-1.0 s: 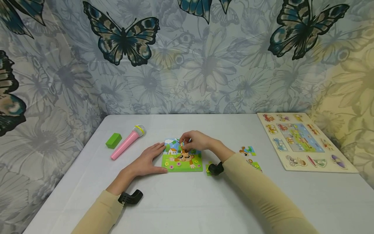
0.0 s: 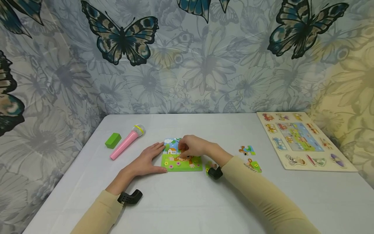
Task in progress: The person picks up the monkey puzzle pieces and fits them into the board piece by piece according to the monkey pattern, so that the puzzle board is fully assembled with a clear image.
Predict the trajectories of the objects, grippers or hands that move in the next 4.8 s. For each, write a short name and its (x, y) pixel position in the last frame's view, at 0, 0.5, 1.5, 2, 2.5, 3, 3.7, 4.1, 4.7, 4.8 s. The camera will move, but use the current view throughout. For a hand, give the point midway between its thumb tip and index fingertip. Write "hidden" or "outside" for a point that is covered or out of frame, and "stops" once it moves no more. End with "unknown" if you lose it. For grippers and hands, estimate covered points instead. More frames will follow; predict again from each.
blue and green monkey eye puzzle piece: (247, 150) (247, 150) (247, 150) (247, 150) (247, 150) (248, 150) (249, 150) (236, 147) (204, 151) (200, 151)
right hand: (184, 155) (185, 153) (228, 138) (248, 138) (250, 148) (249, 151) (253, 144) (240, 142) (207, 146) (204, 146)

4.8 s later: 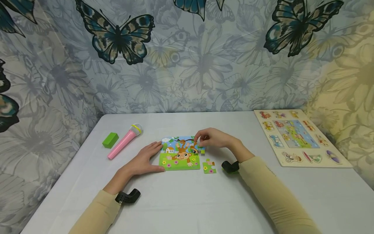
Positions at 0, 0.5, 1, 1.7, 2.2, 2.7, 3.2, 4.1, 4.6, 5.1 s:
blue and green monkey eye puzzle piece: (198, 150) (189, 149) (189, 150) stops
right hand: (202, 144) (194, 145) (192, 148) (191, 154) (196, 144) (211, 160) (211, 166) (212, 166) (214, 162) (211, 158)

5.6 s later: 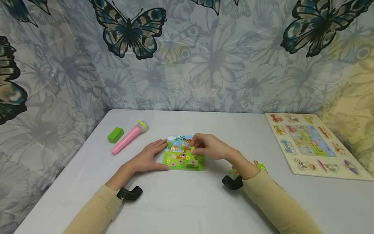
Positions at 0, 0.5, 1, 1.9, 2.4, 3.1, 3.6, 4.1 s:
green corner puzzle piece with flowers: (192, 159) (177, 156) (172, 159) stops
right hand: (197, 151) (181, 149) (176, 155) (177, 161) (184, 152) (214, 155) (236, 166) (241, 172)

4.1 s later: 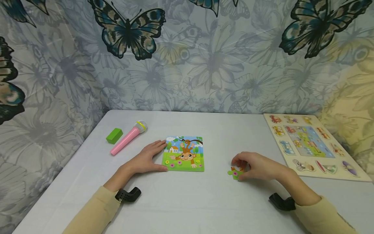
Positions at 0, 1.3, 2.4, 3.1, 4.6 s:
green edge puzzle piece with pink flower: (238, 174) (240, 175) (204, 163) (184, 160) (183, 164)
right hand: (240, 173) (242, 171) (208, 158) (186, 156) (191, 156)

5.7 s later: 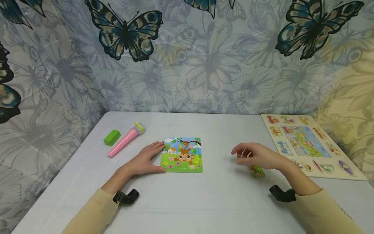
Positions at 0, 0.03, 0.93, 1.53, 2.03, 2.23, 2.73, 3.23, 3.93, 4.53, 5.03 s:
green monkey arm corner puzzle piece: (257, 171) (257, 171) (257, 170) (257, 170) (259, 170) (255, 169) (230, 161) (203, 158) (194, 161) stops
right hand: (240, 160) (242, 160) (259, 169) (260, 169) (264, 164) (261, 163) (236, 157) (210, 153) (199, 158) (197, 164) (197, 164)

